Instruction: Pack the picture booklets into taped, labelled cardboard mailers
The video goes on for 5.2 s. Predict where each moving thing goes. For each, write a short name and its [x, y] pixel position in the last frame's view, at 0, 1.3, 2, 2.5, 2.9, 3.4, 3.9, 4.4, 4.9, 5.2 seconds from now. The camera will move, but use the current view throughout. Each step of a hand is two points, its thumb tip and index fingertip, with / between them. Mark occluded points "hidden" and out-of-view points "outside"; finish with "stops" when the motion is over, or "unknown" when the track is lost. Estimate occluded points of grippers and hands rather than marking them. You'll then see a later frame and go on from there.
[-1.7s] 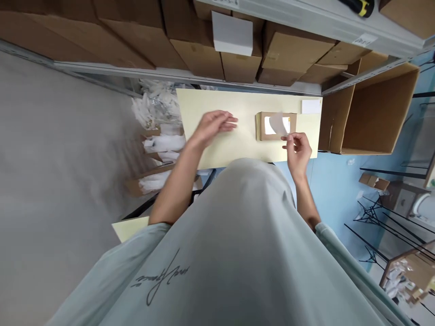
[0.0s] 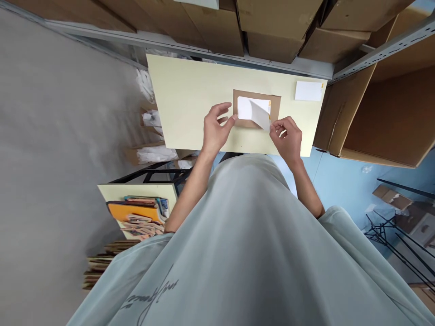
white shipping label with yellow corner: [260, 114] [254, 108] [254, 111] [254, 109] [253, 109] [255, 110] [257, 110] hidden hidden hidden
small taped cardboard mailer: [256, 110] [256, 110] [256, 110] [256, 110] [256, 110] [256, 110] [256, 110] [255, 112] [251, 129] [251, 130]
left hand: [243, 115]/[235, 109] [243, 108]/[234, 109] [244, 111]/[237, 111] [248, 115]/[237, 112] [246, 104]/[238, 101] [255, 115]/[251, 99] [249, 114]/[244, 98] [238, 116]/[230, 103] [229, 131]/[229, 125] [228, 132]/[232, 125]
right hand: [269, 125]/[268, 129] [267, 108]/[270, 113] [267, 110]/[269, 115] [266, 109]/[270, 116] [260, 110]/[262, 106] [262, 112]/[268, 98] [271, 116]/[278, 104] [269, 122]/[272, 118] unknown

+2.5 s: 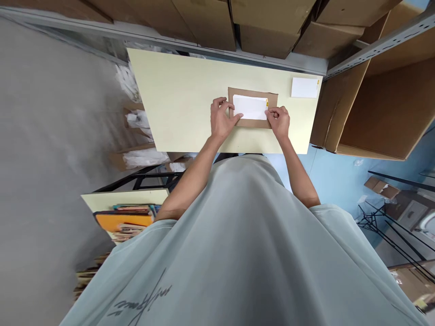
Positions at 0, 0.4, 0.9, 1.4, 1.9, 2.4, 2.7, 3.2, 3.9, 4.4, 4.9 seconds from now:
white shipping label with yellow corner: [250, 108] [249, 108] [252, 108] [254, 108] hidden hidden hidden [271, 126] [392, 129] hidden hidden
small taped cardboard mailer: [252, 109] [252, 109] [252, 109] [252, 109] [251, 113] [245, 132] [245, 132] [266, 138] [401, 136] [356, 115] [372, 86]
left hand: [244, 114]/[233, 111] [242, 102]/[233, 99] [252, 114]/[247, 97] [246, 113]/[239, 96] [235, 116]/[225, 101] [225, 132]/[225, 125] [225, 132]/[228, 125] [237, 137]/[243, 131] [379, 135]/[380, 127] [349, 106]/[345, 104] [364, 86]/[363, 79]
right hand: [263, 107]/[267, 114] [257, 109]/[258, 104] [259, 110]/[265, 96] [268, 115]/[275, 102] [267, 121]/[269, 116] unknown

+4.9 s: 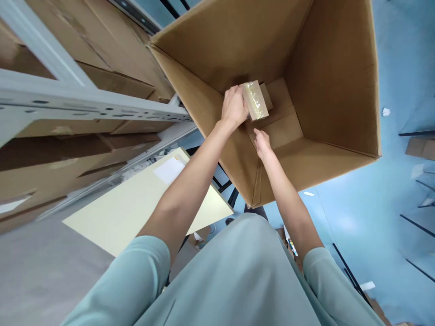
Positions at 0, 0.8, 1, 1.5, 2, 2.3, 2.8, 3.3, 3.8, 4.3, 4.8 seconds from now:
pink picture booklet: hidden hidden [159, 309] [159, 309] [159, 309] [159, 309] [164, 306] [159, 322] outside [118, 316] [94, 286]
left hand: [253, 99]/[250, 89] outside outside outside outside outside outside/[158, 325] outside outside outside outside/[65, 323]
right hand: [252, 126]/[253, 127] outside/[119, 302] outside outside outside outside unknown

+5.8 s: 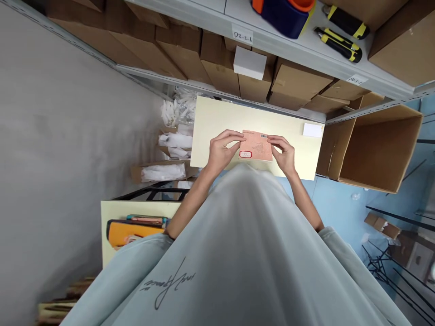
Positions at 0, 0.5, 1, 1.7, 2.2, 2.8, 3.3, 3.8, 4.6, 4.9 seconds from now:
pink picture booklet: [256, 146] [261, 134] [257, 144] [259, 135] [271, 142] [250, 139] [242, 142] [238, 136] [207, 114] [205, 112]
left hand: [245, 140]/[245, 142] [252, 139]/[248, 131] [248, 139]/[245, 142] [256, 148]/[256, 142] [269, 161]/[277, 159] [248, 135]/[255, 144] [247, 138]/[255, 144] [229, 143]/[227, 139] [208, 130]/[206, 125] [201, 153]/[201, 146]
right hand: [267, 143]/[265, 143] [270, 140]/[269, 135] [268, 142]/[265, 149] [261, 143]/[260, 138] [258, 143]/[251, 149] [244, 153]/[246, 145] [241, 156]/[238, 154] [246, 137]/[246, 138] [217, 127]/[217, 127] [209, 145]/[209, 146]

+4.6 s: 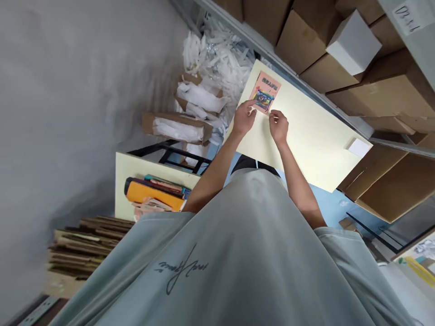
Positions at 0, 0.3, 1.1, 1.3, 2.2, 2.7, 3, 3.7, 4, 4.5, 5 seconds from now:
thin white wrapping sheet: hidden hidden hidden hidden hidden [165, 127] [168, 121] [157, 103] [180, 98] [288, 141] [298, 148]
left hand: [256, 112]/[256, 104] [243, 137]/[245, 129] [184, 129]/[180, 125] unknown
right hand: [269, 113]/[267, 112] [256, 133]/[254, 132] [191, 130]/[189, 131] [189, 132]/[187, 133] [189, 135]/[187, 128] [188, 129]/[188, 130] [187, 124]/[186, 125] [173, 99]/[185, 102] [213, 110]/[223, 114] [299, 156]/[297, 150] [297, 159]/[294, 154]

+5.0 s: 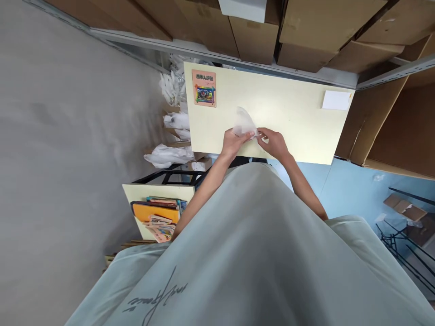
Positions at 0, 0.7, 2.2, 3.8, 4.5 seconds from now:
pink picture booklet: [205, 89] [205, 89] [205, 89] [201, 91] [248, 128]
thin white wrapping sheet: [245, 123] [244, 128] [248, 130] [267, 128] [267, 128]
left hand: [255, 132]/[248, 130] [232, 144]/[227, 143] [231, 128]/[233, 120] unknown
right hand: [255, 137]/[252, 132] [243, 106]/[244, 104] [271, 126]/[268, 128] [205, 110]/[209, 102] [256, 132]/[258, 130]

